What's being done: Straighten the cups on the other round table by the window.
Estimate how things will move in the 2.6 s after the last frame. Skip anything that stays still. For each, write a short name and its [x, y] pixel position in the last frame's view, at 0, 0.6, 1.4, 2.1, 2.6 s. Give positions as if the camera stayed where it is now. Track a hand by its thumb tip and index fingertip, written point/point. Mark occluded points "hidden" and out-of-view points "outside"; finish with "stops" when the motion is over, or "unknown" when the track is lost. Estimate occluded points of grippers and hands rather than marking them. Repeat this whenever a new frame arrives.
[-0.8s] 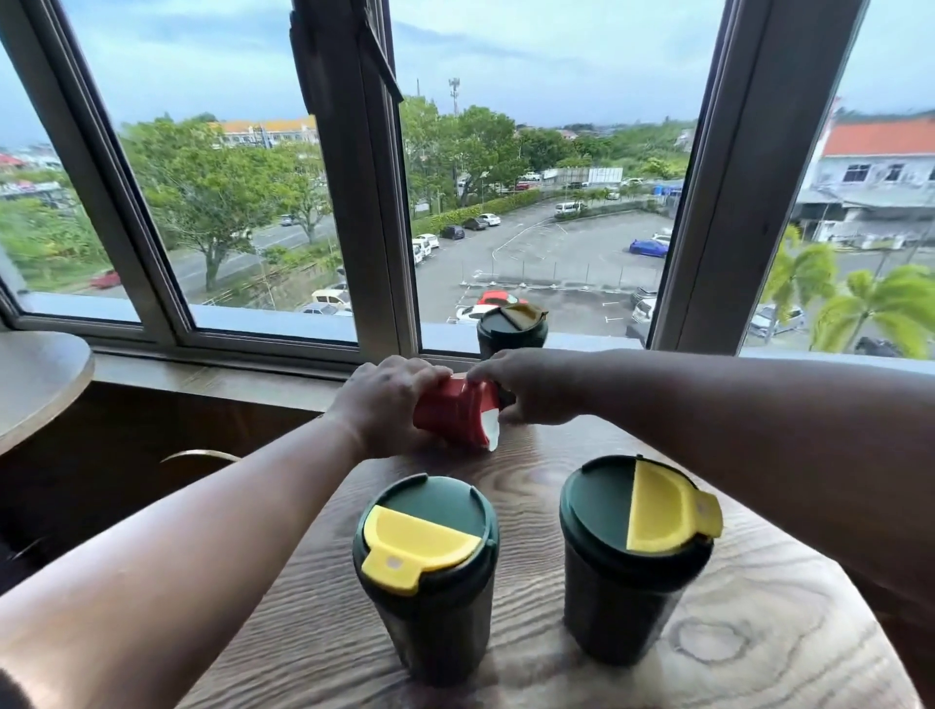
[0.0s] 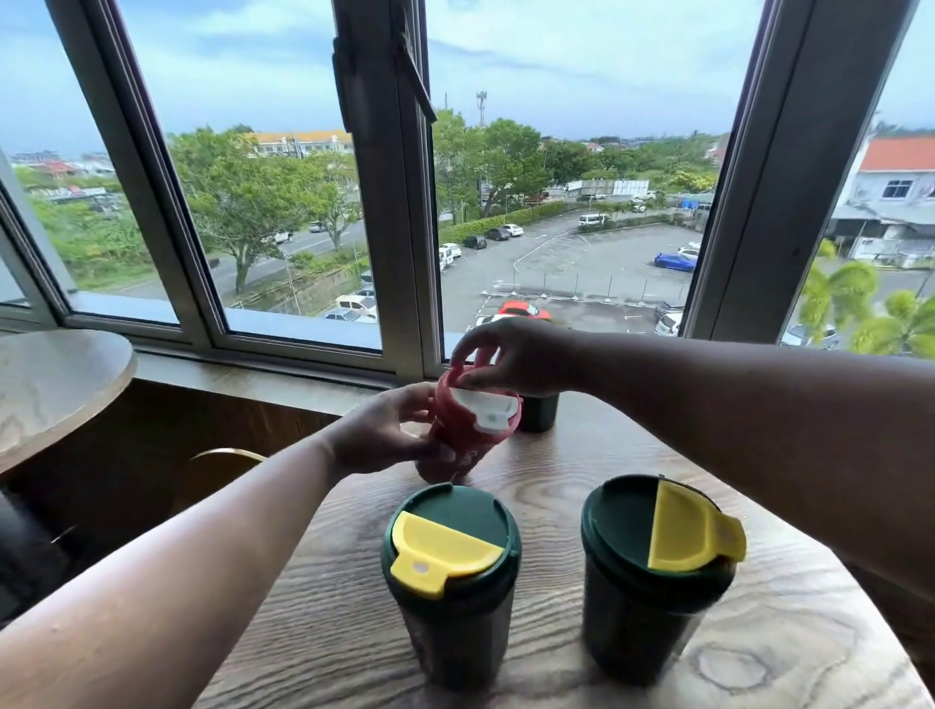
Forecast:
red cup with white lid flap: [465, 424] [459, 439] [461, 444] [457, 452] [457, 452]
green cup with yellow lid flap: [538, 409] [538, 409] [538, 409] [537, 368] [539, 370]
left hand: [450, 458]/[457, 410] [445, 464]/[447, 394] [418, 457]/[448, 395] [505, 333]/[507, 318] [506, 321]/[521, 336]
right hand: [456, 380]/[449, 371] [446, 385]/[464, 389] [488, 396]/[499, 413] [553, 340]/[573, 325] [526, 376]/[549, 334]

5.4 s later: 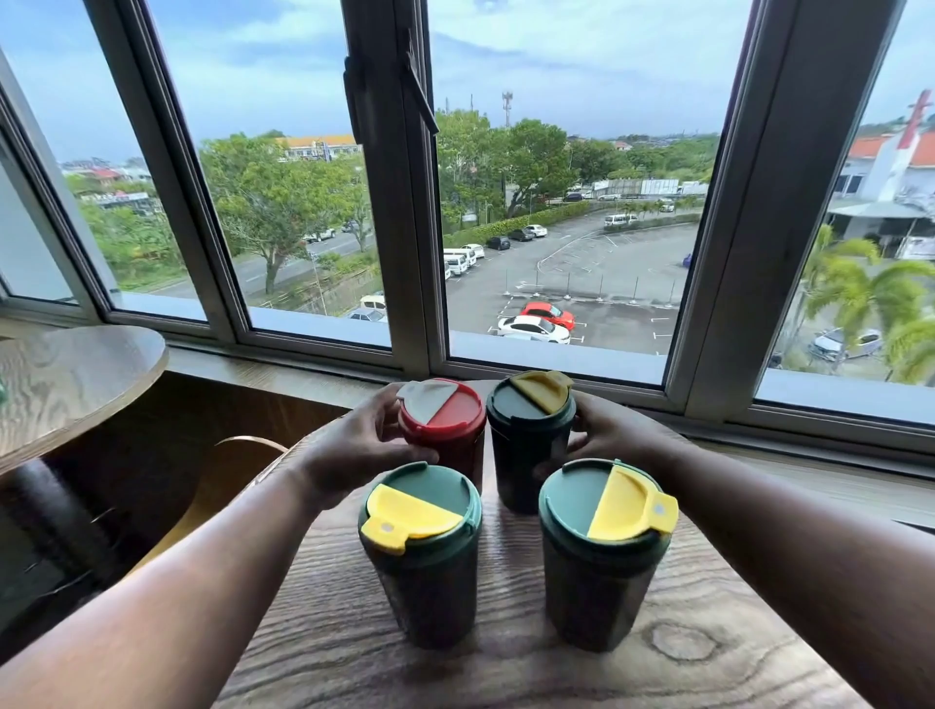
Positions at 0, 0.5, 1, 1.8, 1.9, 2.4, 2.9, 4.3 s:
green cup with yellow lid flap: [424, 553] [424, 553] [424, 553] [439, 526] [444, 522] [453, 524] stops
green cup with yellow lid flap: [600, 553] [600, 553] [600, 553] [581, 531] [574, 521] [561, 511] [559, 509] [554, 506]
left hand: [441, 462]/[433, 395] [405, 428]/[399, 381] [390, 507]/[382, 458] [484, 546]/[403, 453] [491, 540]/[412, 448] [500, 540]/[431, 455] [506, 548]/[432, 451] [503, 543]/[429, 448]

